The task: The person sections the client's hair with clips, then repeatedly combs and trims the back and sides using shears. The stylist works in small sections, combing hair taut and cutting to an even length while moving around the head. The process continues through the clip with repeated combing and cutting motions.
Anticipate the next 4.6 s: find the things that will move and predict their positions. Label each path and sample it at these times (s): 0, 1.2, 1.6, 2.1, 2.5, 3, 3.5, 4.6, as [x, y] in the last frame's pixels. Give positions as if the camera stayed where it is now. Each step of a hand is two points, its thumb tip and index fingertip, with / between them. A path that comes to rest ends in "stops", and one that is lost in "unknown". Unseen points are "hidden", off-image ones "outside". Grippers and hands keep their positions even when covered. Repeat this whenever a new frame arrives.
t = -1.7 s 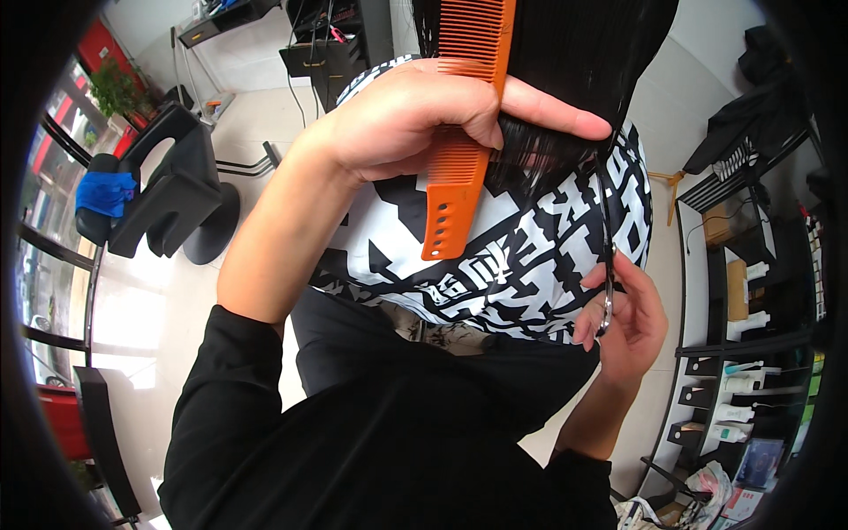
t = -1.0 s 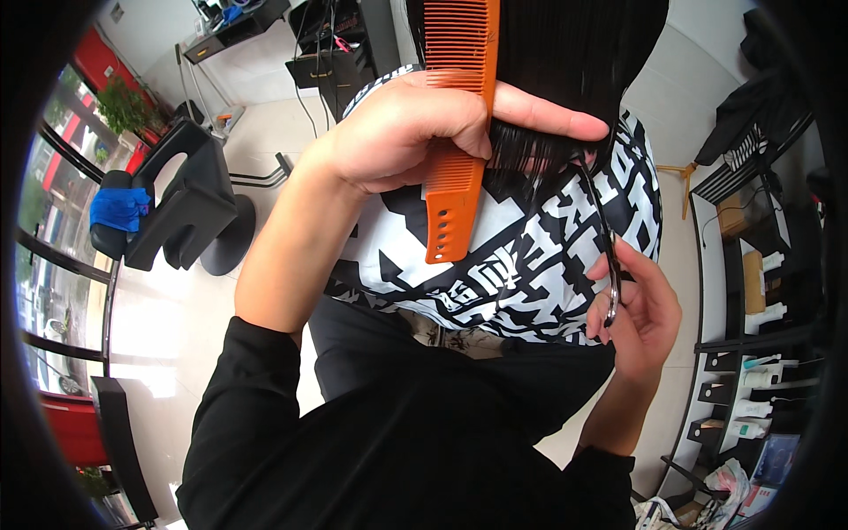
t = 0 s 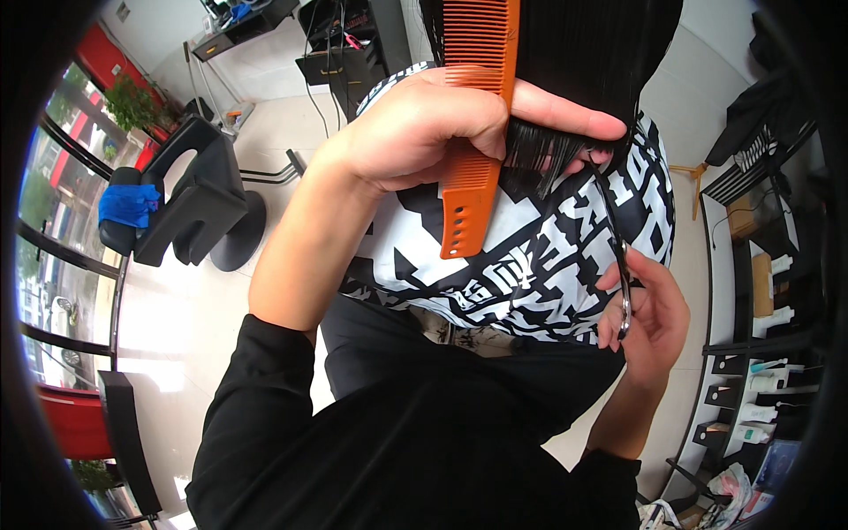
orange comb: [476, 122] [474, 119] [476, 120] [477, 121] [480, 117] [485, 121] [484, 117] [413, 268]
hairdressing scissors: [619, 252] [614, 248] [609, 245] [599, 236] [597, 232] [599, 242] [583, 230] [628, 361]
left hand: [490, 144]/[582, 139] [491, 137]/[590, 133] [482, 147]/[581, 141] [481, 147]/[578, 142] [485, 146]/[579, 140] [486, 147]/[579, 143] [511, 132]/[572, 157] [454, 287]/[539, 271]
right hand: [617, 310]/[623, 245] [613, 305]/[617, 242] [610, 303]/[614, 238] [606, 297]/[605, 232] [604, 298]/[603, 231] [603, 302]/[601, 235] [592, 294]/[590, 228] [586, 364]/[593, 353]

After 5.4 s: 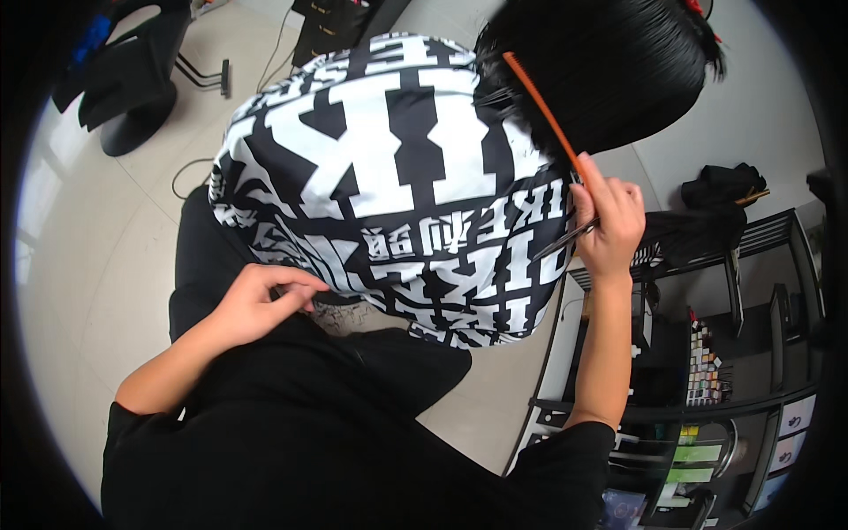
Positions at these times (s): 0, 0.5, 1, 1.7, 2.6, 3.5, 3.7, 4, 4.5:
orange comb: [550, 122] [655, 96] [635, 207] [531, 153] [727, 30] [615, 71] [572, 102] [543, 114] [531, 131]
hairdressing scissors: [572, 236] [624, 151] [677, 328] [580, 250] [768, 76] [637, 197] [595, 213] [579, 228] [560, 238]
left hand: [312, 291]/[325, 290] [352, 241]/[376, 240] [506, 68]/[516, 81] [474, 47]/[476, 65] [529, 91]/[541, 123] [527, 106]/[535, 133] [516, 108]/[527, 134] [455, 22]/[477, 43] [545, 62]/[531, 123]
right hand: [569, 183]/[582, 153] [649, 177]/[655, 148] [674, 262]/[669, 235] [565, 219]/[581, 182] [743, 30]/[713, 27] [659, 139]/[665, 127] [613, 163]/[617, 153] [587, 172]/[581, 167] [568, 183]/[571, 178]

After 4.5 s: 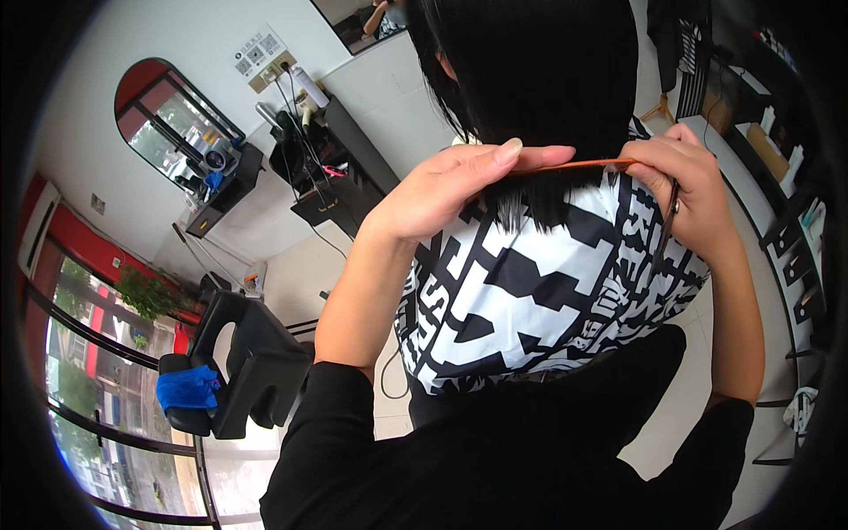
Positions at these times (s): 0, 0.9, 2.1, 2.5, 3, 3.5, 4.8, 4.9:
orange comb: [567, 166] [566, 268] [479, 201] [477, 201] stops
hairdressing scissors: [669, 216] [669, 309] [622, 279] [623, 279] [623, 281] [621, 274] [612, 278] [605, 270]
left hand: [513, 135]/[561, 164] [524, 190]/[561, 188] [510, 167]/[560, 193] [512, 175]/[563, 193] [488, 194]/[538, 211] [490, 200]/[548, 210] [477, 208]/[557, 196] [479, 207]/[554, 199]
right hand: [631, 168]/[627, 158] [637, 254]/[630, 245] [625, 335]/[626, 273] [625, 331]/[626, 270] [629, 327]/[624, 274] [630, 322]/[623, 264] [621, 321]/[611, 270] [619, 319]/[608, 266]

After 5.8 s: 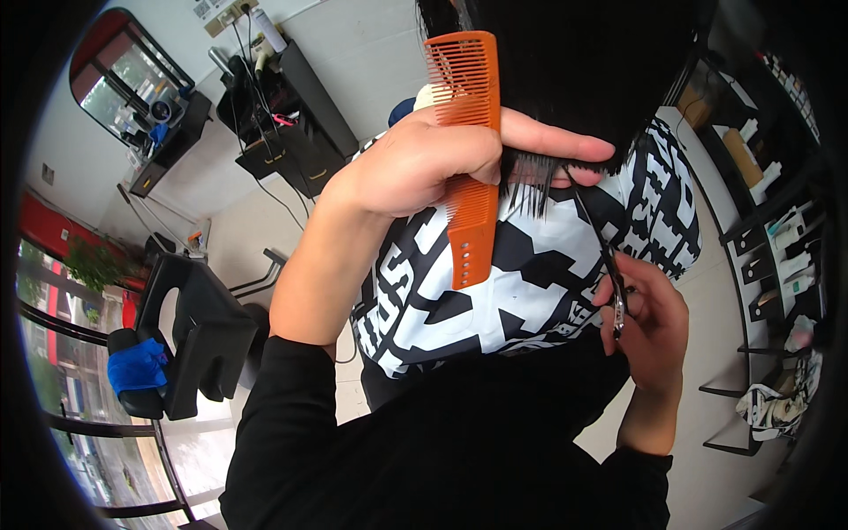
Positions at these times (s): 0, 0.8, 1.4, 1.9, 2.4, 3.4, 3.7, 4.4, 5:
orange comb: [470, 156] [468, 157] [474, 157] [480, 158] [501, 182] [648, 26] [650, 143] outside [619, 63]
hairdressing scissors: [608, 257] [597, 254] [600, 258] [596, 253] [604, 318] [735, 215] [721, 269] hidden [722, 218]
left hand: [491, 164]/[580, 164] [483, 173]/[562, 173] [486, 173]/[555, 187] [489, 170]/[553, 189] [506, 191]/[595, 181] [607, 227]/[625, 177] [489, 95]/[527, 104] [574, 125]/[612, 134] [550, 161]/[585, 158]
right hand: [611, 312]/[609, 257] [607, 305]/[598, 249] [603, 307]/[597, 250] [602, 312]/[595, 253] [593, 352]/[599, 313] [777, 111]/[735, 56] [737, 202]/[708, 150] unknown

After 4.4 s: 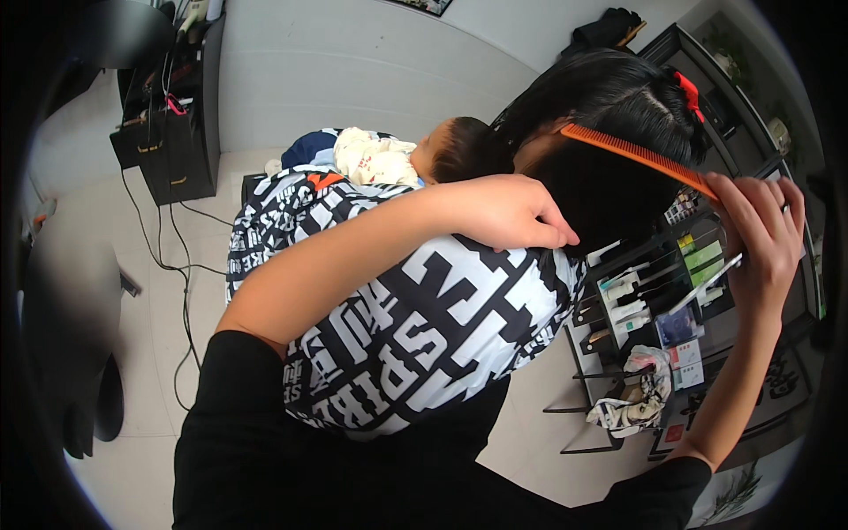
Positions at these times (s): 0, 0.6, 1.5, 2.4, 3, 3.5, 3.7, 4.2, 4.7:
orange comb: [645, 158] [595, 204] [550, 248] [499, 225] [496, 231] [494, 228] stops
hairdressing scissors: [713, 280] [634, 301] [597, 319] [533, 330] [514, 328] [521, 328] [519, 322] [525, 325] [526, 317]
left hand: [564, 240]/[571, 244] [537, 257]/[548, 256] [558, 209]/[547, 240] [542, 237]/[527, 245] [520, 222]/[545, 254] [522, 230]/[549, 252] [517, 236]/[541, 249] [528, 230]/[558, 254] [522, 237]/[549, 250]
right hand: [726, 207]/[719, 173] [649, 252]/[651, 233] [587, 277]/[594, 267] [510, 304]/[500, 282] [508, 373]/[519, 326] [515, 372]/[523, 328] [516, 365]/[521, 319] [521, 369]/[527, 325] [527, 361]/[529, 315]

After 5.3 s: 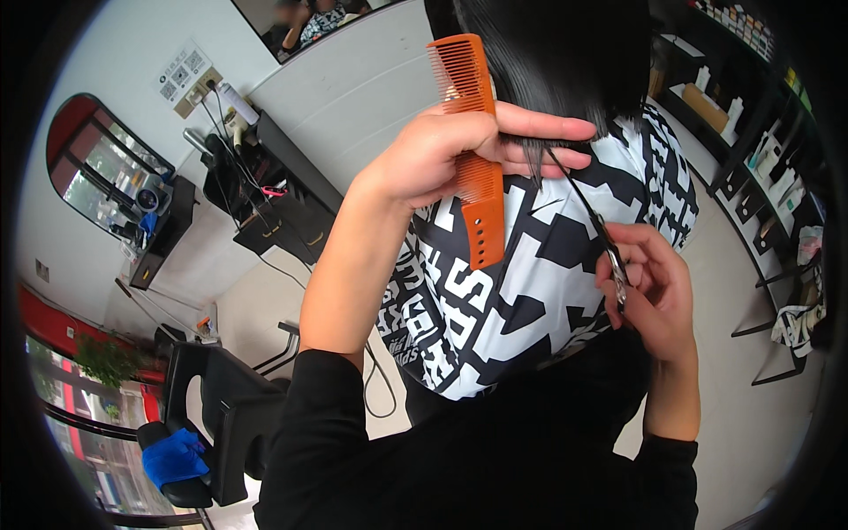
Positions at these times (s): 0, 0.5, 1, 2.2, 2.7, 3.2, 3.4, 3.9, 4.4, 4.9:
orange comb: [476, 150] [476, 146] [476, 145] [476, 145] [548, 246] [560, 238] [703, 32] outside [585, 133] outside
hairdressing scissors: [606, 236] [607, 233] [597, 228] [584, 228] [689, 305] [663, 278] [795, 168] [662, 9] [658, 138] outside
left hand: [492, 146]/[565, 140] [494, 142]/[567, 137] [494, 139]/[566, 138] [493, 142]/[565, 139] [590, 256]/[648, 235] [580, 279]/[598, 263] [545, 249]/[552, 236] [589, 121]/[607, 114] [437, 149]/[468, 138] [553, 118]/[538, 90]
right hand: [622, 288]/[604, 229] [624, 291]/[607, 231] [621, 281]/[597, 219] [602, 275]/[580, 221] [659, 333]/[653, 295] [631, 256]/[617, 249] [745, 97]/[731, 67] outside [635, 104]/[616, 99] outside

